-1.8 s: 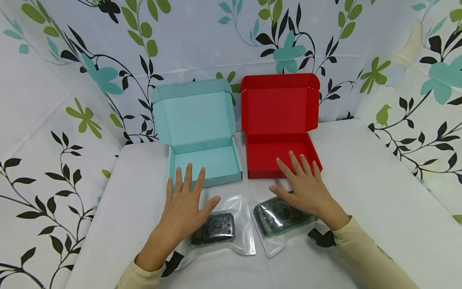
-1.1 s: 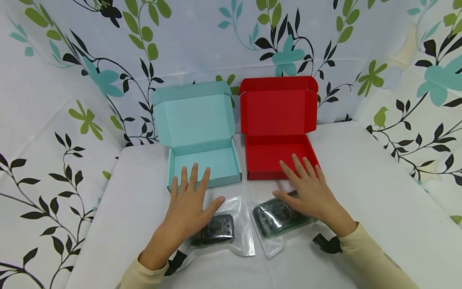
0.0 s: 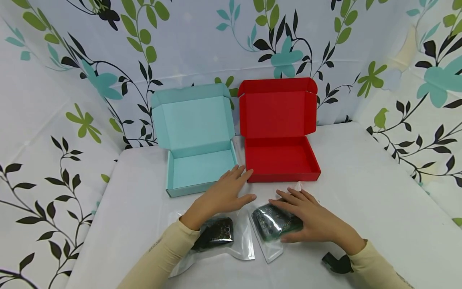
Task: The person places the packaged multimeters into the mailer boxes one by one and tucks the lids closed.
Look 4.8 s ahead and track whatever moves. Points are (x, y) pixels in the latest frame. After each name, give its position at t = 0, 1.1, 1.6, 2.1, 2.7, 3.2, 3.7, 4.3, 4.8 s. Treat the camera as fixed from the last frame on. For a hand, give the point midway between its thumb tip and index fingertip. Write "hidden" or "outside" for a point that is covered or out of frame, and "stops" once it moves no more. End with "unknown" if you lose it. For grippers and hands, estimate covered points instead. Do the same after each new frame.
red cardboard mailer box: (279, 135) (278, 135) (278, 136) (278, 139) (279, 145) (281, 150) (282, 154) (283, 157) (284, 159)
green multimeter in plastic bag: (283, 219) (284, 225) (286, 222) (288, 216) (291, 203) (289, 192) (284, 185) stops
left hand: (250, 183) (250, 176) (249, 179) (246, 184) (245, 195) unknown
right hand: (271, 220) (275, 225) (276, 224) (281, 219) (284, 207) (281, 195) (276, 189) stops

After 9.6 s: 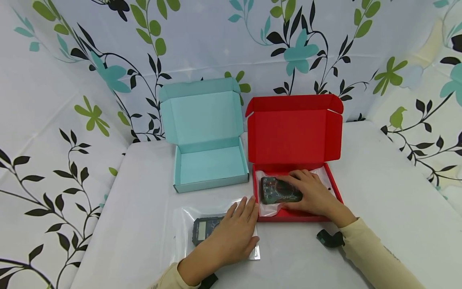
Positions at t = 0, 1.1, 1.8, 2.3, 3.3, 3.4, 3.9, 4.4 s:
red cardboard mailer box: (294, 159) (294, 159) (294, 160) (294, 161) (296, 162) (296, 162) (297, 165) (299, 167)
left hand: (255, 222) (246, 174) (246, 161) (251, 165) (253, 168) (253, 168) (254, 169) (255, 175)
right hand: (276, 193) (315, 151) (324, 144) (327, 143) (331, 146) (331, 146) (332, 150) (334, 155)

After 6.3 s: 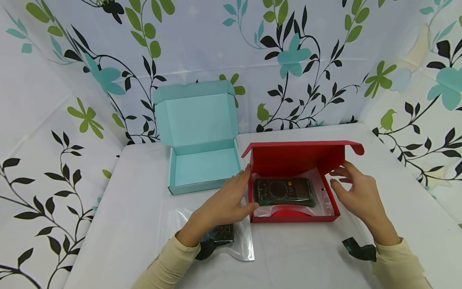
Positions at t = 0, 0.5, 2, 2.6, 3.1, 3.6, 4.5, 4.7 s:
red cardboard mailer box: (295, 177) (294, 179) (295, 187) (297, 189) (297, 188) (296, 190) (293, 191) (293, 192)
left hand: (251, 183) (252, 184) (240, 176) (250, 177) (251, 182) (252, 192) (251, 204) (252, 205)
right hand: (327, 170) (327, 175) (337, 179) (361, 166) (356, 171) (355, 178) (348, 185) (346, 187)

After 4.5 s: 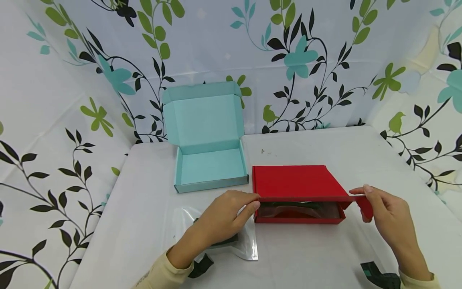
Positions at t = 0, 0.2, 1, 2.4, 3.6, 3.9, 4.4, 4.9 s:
left hand: (256, 204) (256, 204) (257, 208) (250, 223) (257, 226) (256, 226) stops
right hand: (354, 187) (352, 189) (348, 193) (340, 203) (343, 221) (342, 225) stops

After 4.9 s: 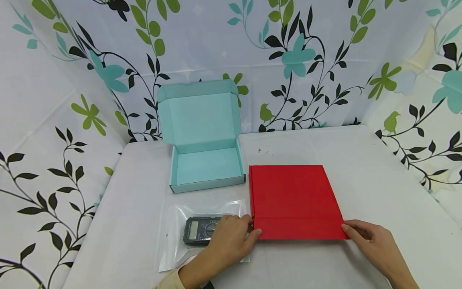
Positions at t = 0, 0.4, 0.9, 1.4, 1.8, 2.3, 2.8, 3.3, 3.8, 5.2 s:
red cardboard mailer box: (295, 200) (295, 200) (295, 200) (294, 200) (294, 199) (294, 197) (294, 197) (294, 195) (294, 195) (308, 190)
left hand: (252, 230) (251, 229) (251, 227) (253, 215) (257, 215) (257, 213) (257, 211) (256, 209) (256, 209) (169, 171)
right hand: (337, 224) (337, 224) (334, 225) (326, 214) (320, 215) (320, 216) (320, 214) (321, 212) (323, 212) (276, 204)

